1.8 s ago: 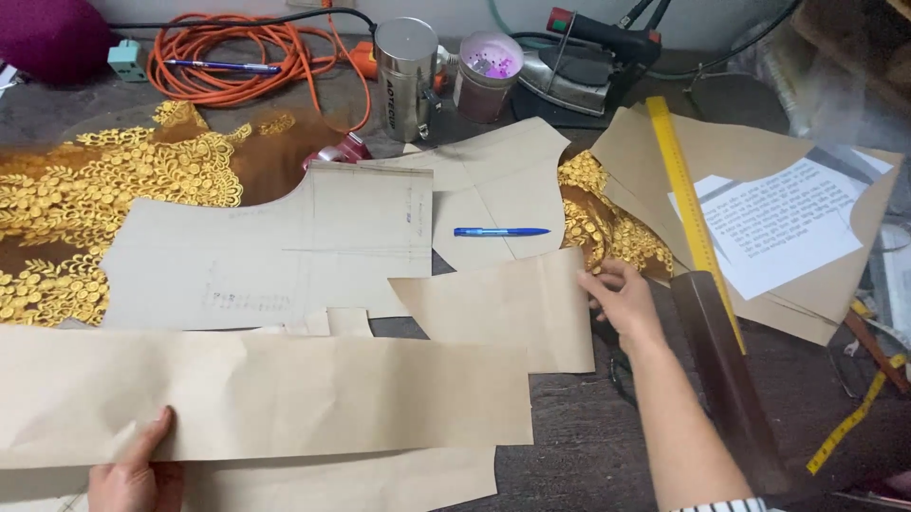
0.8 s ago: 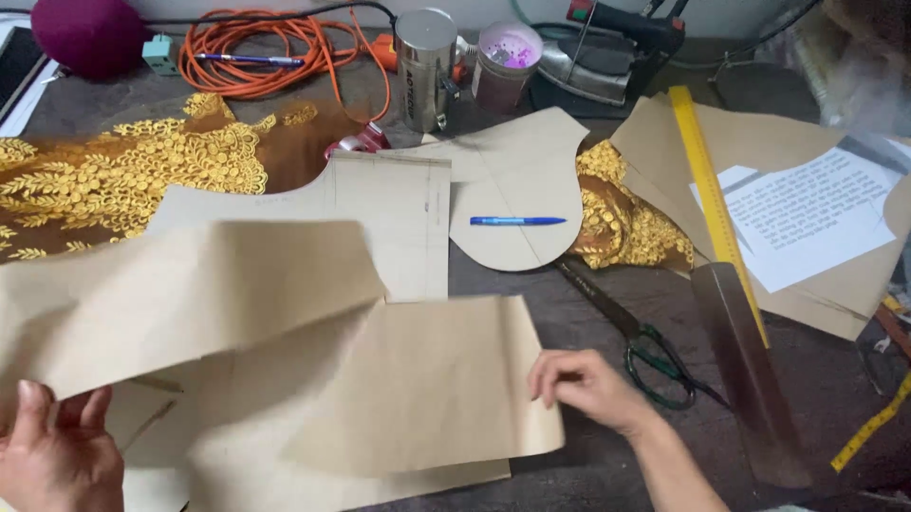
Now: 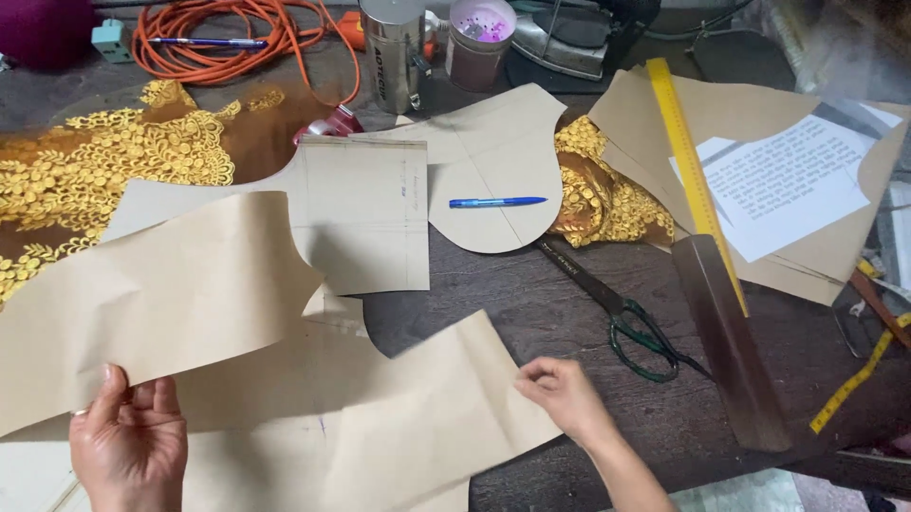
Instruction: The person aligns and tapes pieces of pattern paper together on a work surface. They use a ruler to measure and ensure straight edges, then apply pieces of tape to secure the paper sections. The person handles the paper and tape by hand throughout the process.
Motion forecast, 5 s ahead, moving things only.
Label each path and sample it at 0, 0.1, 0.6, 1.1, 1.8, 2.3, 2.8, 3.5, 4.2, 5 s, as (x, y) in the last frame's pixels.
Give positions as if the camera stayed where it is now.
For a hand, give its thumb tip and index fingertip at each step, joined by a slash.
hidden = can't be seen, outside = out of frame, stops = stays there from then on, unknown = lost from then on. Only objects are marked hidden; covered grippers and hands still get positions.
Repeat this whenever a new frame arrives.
long brown paper strip: (149, 306) (152, 303) (155, 324) (161, 347) (190, 357) stops
short angled brown paper piece: (434, 420) (441, 420) (413, 432) (463, 382) (471, 367) stops
left hand: (115, 367)/(108, 392) (116, 365)/(109, 397) (165, 371)/(162, 376) (266, 373)/(299, 389) (476, 406)/(494, 353) (484, 415)/(497, 360) stops
right hand: (514, 383)/(516, 384) (515, 379)/(519, 385) (485, 405)/(499, 408) (533, 347)/(548, 359) (527, 337)/(542, 349) (529, 339)/(546, 349) (536, 341)/(550, 350) (530, 345)/(541, 353) (538, 338)/(553, 348) (535, 341)/(549, 346)

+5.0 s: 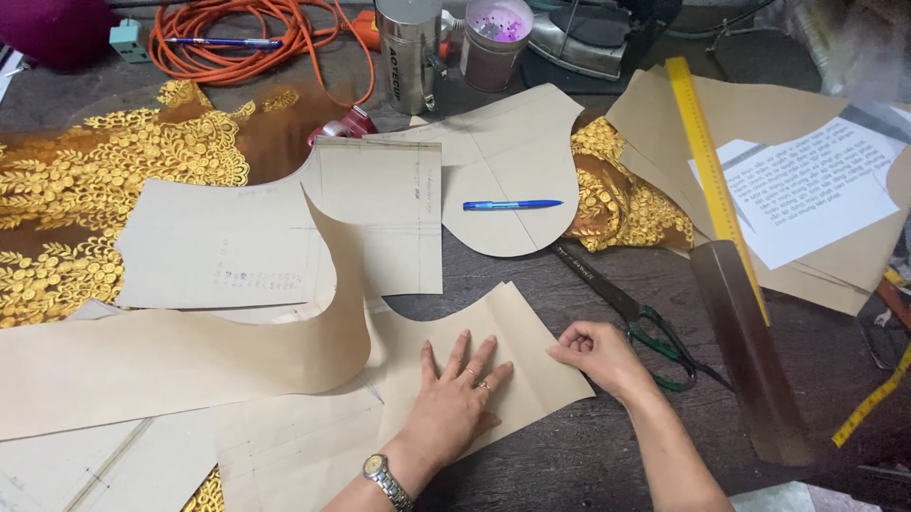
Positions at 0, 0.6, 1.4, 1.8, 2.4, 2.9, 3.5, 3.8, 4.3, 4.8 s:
left hand: (497, 420)/(508, 364) (498, 418)/(507, 364) (485, 407)/(507, 371) (484, 407)/(504, 369) (484, 404)/(506, 366) (472, 395)/(494, 355) (474, 402)/(499, 362) (472, 403)/(498, 363) (415, 395)/(433, 365) (375, 421)/(378, 391)
right hand: (548, 349)/(563, 355) (552, 358)/(557, 354) (553, 356)/(559, 355) (548, 344)/(564, 354) (552, 337)/(565, 350) (553, 331)/(567, 346) stops

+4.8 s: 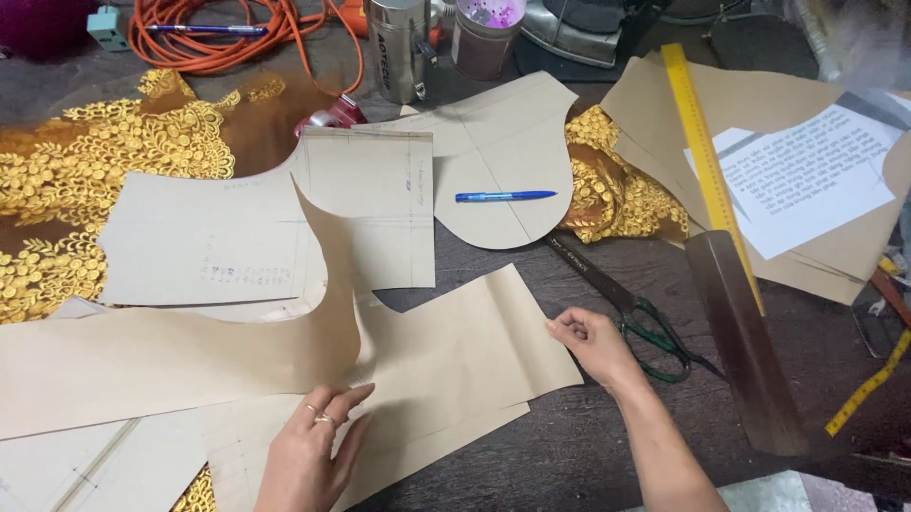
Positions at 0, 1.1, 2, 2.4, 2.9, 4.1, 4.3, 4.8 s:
long brown paper strip: (178, 361) (162, 367) (105, 371) (60, 336) (176, 352) (397, 285) (409, 278) (421, 282)
short angled brown paper piece: (467, 356) (466, 362) (461, 381) (475, 363) (657, 210) (649, 191) stops
left hand: (365, 417)/(368, 387) (370, 420)/(359, 397) (286, 320)/(302, 303) (235, 301)/(287, 251) (361, 371)/(431, 308) (310, 369)/(323, 374) (176, 333)/(151, 326) (150, 317)/(130, 313)
right hand: (548, 323)/(560, 341) (539, 345)/(551, 354) (539, 354)/(547, 366) (553, 333)/(549, 340) (701, 278)/(715, 270) (580, 284)/(578, 256) (597, 270)/(583, 251) (598, 272)/(600, 243)

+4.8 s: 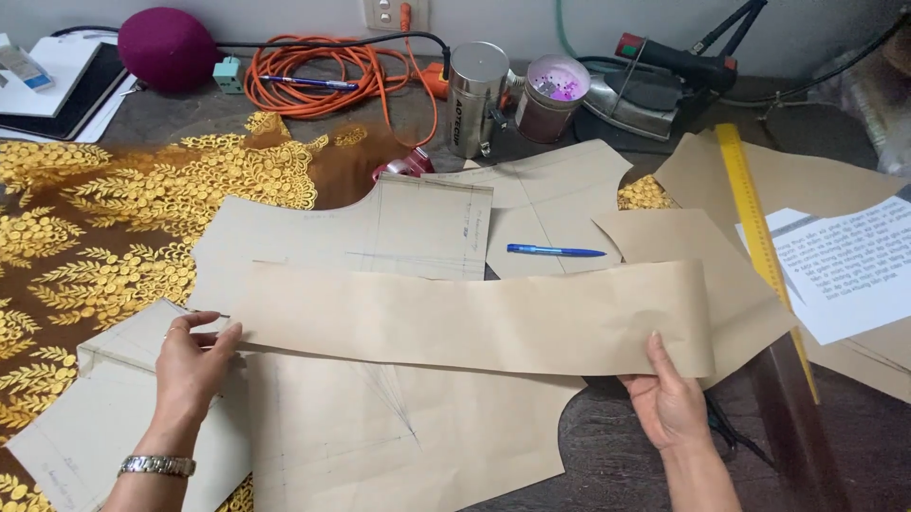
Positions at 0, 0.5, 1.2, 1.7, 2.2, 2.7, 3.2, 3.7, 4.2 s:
long brown paper strip: (477, 324) (471, 336) (565, 315) (650, 372) (654, 376) (653, 389) stops
left hand: (235, 326)/(217, 320) (223, 337)/(238, 315) (355, 385)/(364, 367) (487, 459)/(494, 454) (470, 464)/(478, 429) (464, 463)/(472, 426) stops
right hand: (652, 338)/(655, 309) (663, 339)/(661, 317) (697, 332)/(676, 345) (655, 391)/(660, 390) (648, 401)/(659, 389) (649, 420)/(651, 427) (651, 421)/(660, 454) (650, 421)/(654, 447) (650, 419)/(657, 454)

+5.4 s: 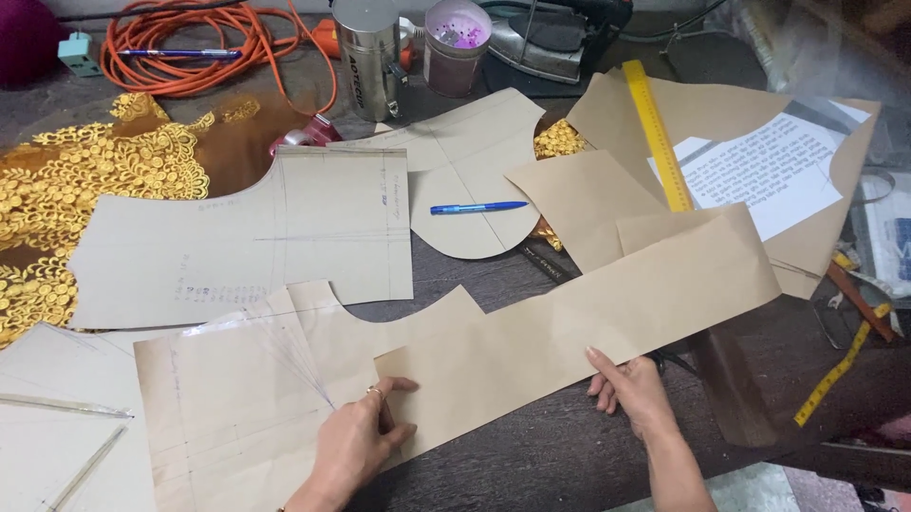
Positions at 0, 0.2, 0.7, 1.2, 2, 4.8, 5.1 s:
long brown paper strip: (581, 324) (581, 326) (581, 325) (581, 325) (582, 322) (162, 259) (163, 259)
left hand: (406, 431)/(411, 393) (406, 432)/(410, 393) (409, 432)/(412, 394) (407, 431)/(412, 394) (415, 413)/(418, 383) (253, 254)/(237, 205) (302, 268)/(305, 231)
right hand: (587, 352)/(591, 393) (587, 354)/(591, 391) (587, 354)/(591, 393) (587, 353)/(591, 393) (592, 349)/(586, 382) (388, 127)/(403, 120) (367, 127)/(360, 124)

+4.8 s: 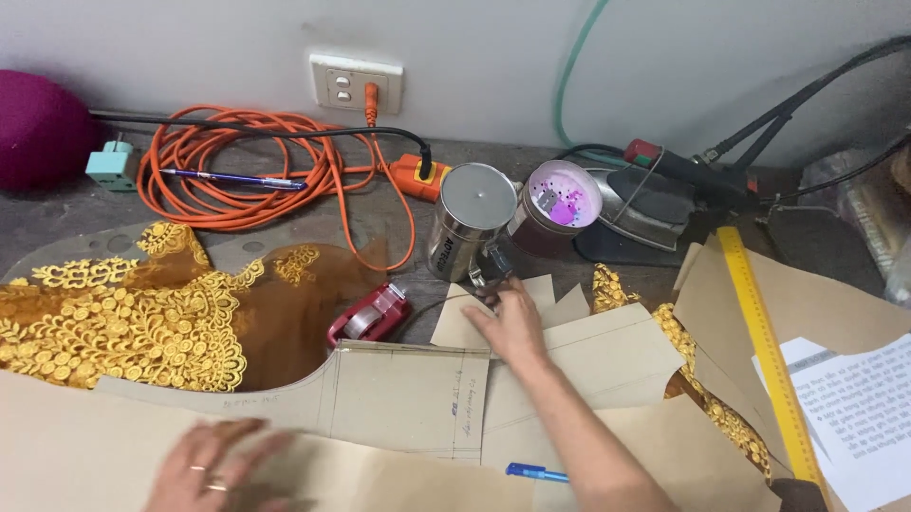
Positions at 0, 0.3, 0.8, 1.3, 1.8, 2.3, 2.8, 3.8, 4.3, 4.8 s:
long brown paper strip: (157, 458) (158, 457) (165, 467) (191, 464) (218, 432) (164, 446) stops
short angled brown paper piece: (683, 462) (683, 462) (683, 462) (683, 462) (692, 507) outside outside outside stops
thin brown paper sliver: hidden hidden (508, 307) (683, 342) (718, 387) (689, 507) outside outside stops
left hand: (281, 497)/(273, 434) (339, 506)/(350, 451) (349, 478)/(371, 443) (365, 459)/(375, 452) (408, 449)/(419, 413) outside outside outside outside outside
right hand: (464, 311)/(481, 298) (448, 330)/(439, 323) (531, 336)/(523, 331) (686, 392)/(679, 373) (709, 422)/(719, 383) outside outside outside outside outside

